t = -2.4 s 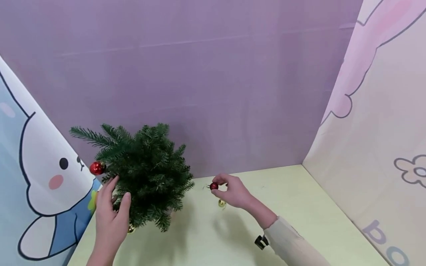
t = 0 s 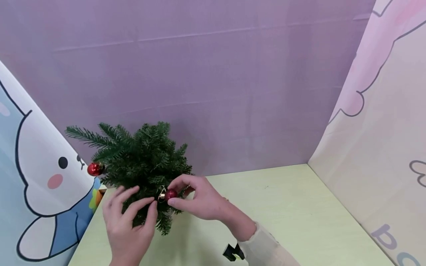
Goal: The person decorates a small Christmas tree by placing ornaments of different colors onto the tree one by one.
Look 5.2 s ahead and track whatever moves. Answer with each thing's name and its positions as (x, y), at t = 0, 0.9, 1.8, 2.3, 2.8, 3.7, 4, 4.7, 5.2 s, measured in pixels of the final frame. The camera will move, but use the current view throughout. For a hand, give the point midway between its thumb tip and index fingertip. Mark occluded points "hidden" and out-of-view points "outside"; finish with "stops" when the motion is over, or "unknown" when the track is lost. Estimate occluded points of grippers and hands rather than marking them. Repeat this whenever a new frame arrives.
small red ball ornament: (171, 195) hidden (163, 203) (165, 200) (166, 197) (167, 204) stops
left hand: (153, 201) (154, 192) (155, 197) (152, 191) (153, 189) (156, 196) (157, 196) (155, 194) (150, 192)
right hand: (167, 196) (165, 196) (161, 196) (161, 185) (163, 183) (165, 193) (168, 196) (207, 192) (219, 190)

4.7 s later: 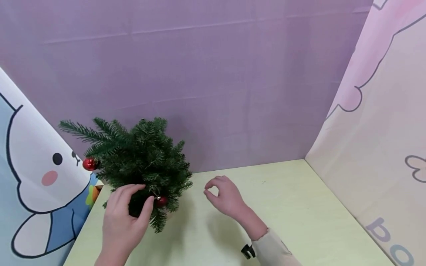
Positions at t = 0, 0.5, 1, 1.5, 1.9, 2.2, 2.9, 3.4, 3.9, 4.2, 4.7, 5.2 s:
small gold ball ornament: hidden hidden (220, 183) (218, 179) (215, 174) (216, 168) (217, 154) (222, 142) (221, 136) (219, 134) (217, 132) (215, 132)
small green Christmas tree: (141, 170) (143, 170) (144, 169) (146, 171) (148, 171) (148, 170) (153, 167) (156, 164) stops
left hand: (148, 192) (144, 190) (141, 188) (141, 189) (139, 188) (137, 188) (138, 186) (140, 183) (151, 178) (170, 173) (194, 166) (195, 158)
right hand: (203, 191) (217, 189) (217, 185) (215, 183) (211, 178) (209, 173) (209, 161) (210, 153) (206, 150) (202, 149) (196, 149) (193, 149)

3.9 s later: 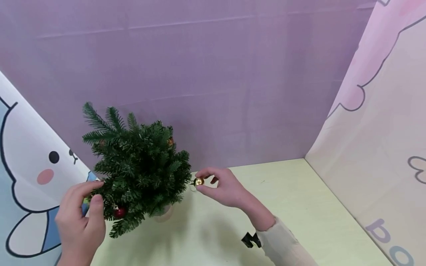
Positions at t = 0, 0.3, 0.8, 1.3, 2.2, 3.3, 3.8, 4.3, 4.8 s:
small gold ball ornament: (199, 182) (192, 178) (179, 176) (170, 177) (173, 181) (162, 208) (163, 208) (168, 198) (166, 190)
left hand: (97, 186) (112, 192) (141, 199) (156, 189) (153, 189) (154, 191) (155, 190) (155, 189) (149, 184)
right hand: (195, 183) (187, 180) (174, 178) (166, 178) (168, 183) (158, 195) (157, 195) (160, 183) (160, 177)

